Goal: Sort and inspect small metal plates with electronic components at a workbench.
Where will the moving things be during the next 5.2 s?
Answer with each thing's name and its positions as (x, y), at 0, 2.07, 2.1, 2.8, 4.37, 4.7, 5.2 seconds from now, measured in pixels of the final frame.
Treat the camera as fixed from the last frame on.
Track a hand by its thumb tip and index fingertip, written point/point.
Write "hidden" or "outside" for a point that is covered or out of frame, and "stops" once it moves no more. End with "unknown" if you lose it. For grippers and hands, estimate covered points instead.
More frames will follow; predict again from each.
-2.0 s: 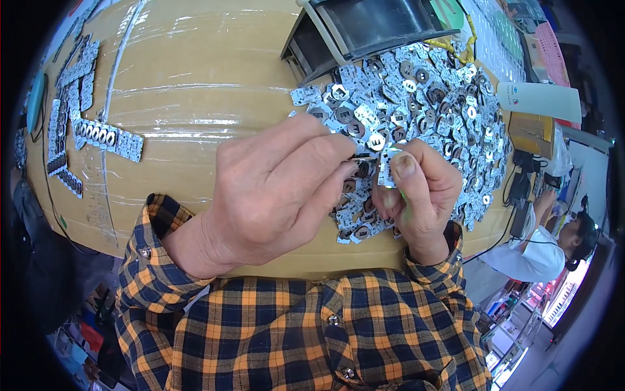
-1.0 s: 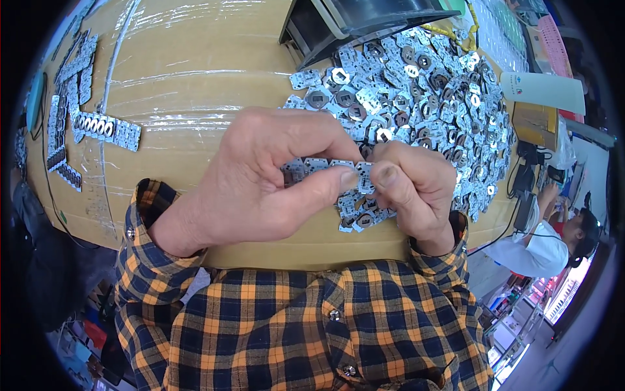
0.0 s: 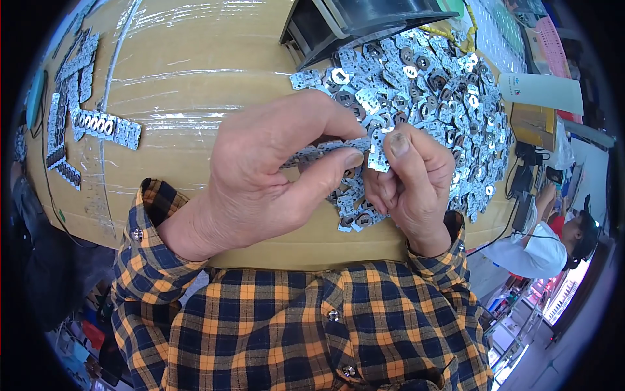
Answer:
strip of small circuit boards: (332, 151) (326, 150) (326, 151) (368, 153) (356, 159) (359, 153) (374, 152)
left hand: (345, 162)/(354, 137) (351, 159)/(346, 147) (347, 157)/(338, 146) (339, 154)/(362, 134) (354, 155)/(363, 142) (356, 136)/(362, 140) (343, 156)/(367, 134)
right hand: (398, 130)/(394, 174) (368, 158)/(367, 177) (368, 156)/(366, 175) (399, 129)/(393, 169) (401, 136)/(385, 172) (406, 128)/(395, 174) (405, 135)/(393, 172)

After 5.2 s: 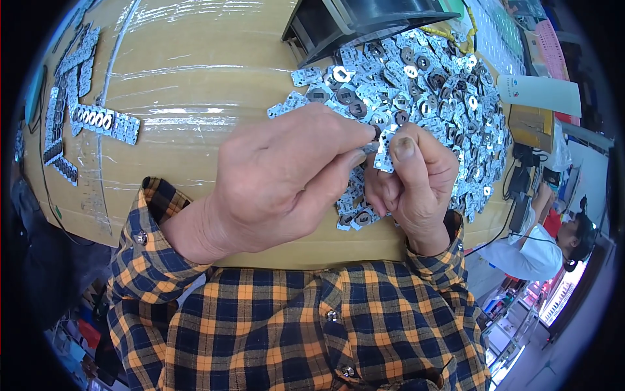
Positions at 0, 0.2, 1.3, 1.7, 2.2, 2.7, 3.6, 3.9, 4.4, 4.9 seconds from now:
strip of small circuit boards: (375, 150) (372, 149) (367, 159) (364, 164) (364, 148) (378, 152) (360, 133) (367, 143) (365, 159) (381, 179)
left hand: (343, 153)/(369, 132) (343, 148)/(363, 135) (348, 155)/(370, 133) (354, 164)/(367, 143) (357, 155)/(367, 138) (348, 156)/(370, 134) (347, 141)/(353, 118) (352, 145)/(358, 128) (355, 164)/(375, 147) (367, 173)/(374, 167)
right hand: (405, 134)/(393, 171) (404, 134)/(393, 172) (410, 139)/(395, 166) (391, 153)/(382, 174) (413, 129)/(395, 167) (411, 138)/(393, 177) (376, 135)/(370, 142) (408, 138)/(390, 152) (408, 131)/(393, 150) (400, 149)/(386, 196)

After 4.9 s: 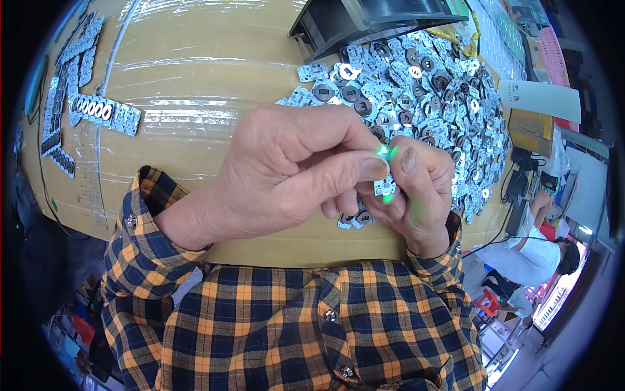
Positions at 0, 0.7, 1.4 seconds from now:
strip of circuit boards with coin cells: (107, 112) (107, 112) (108, 125)
left hand: (370, 170)/(377, 164) (372, 181)/(377, 150) (115, 125)/(119, 102)
right hand: (404, 147)/(388, 194) (406, 134)/(392, 158) (436, 123)/(419, 154)

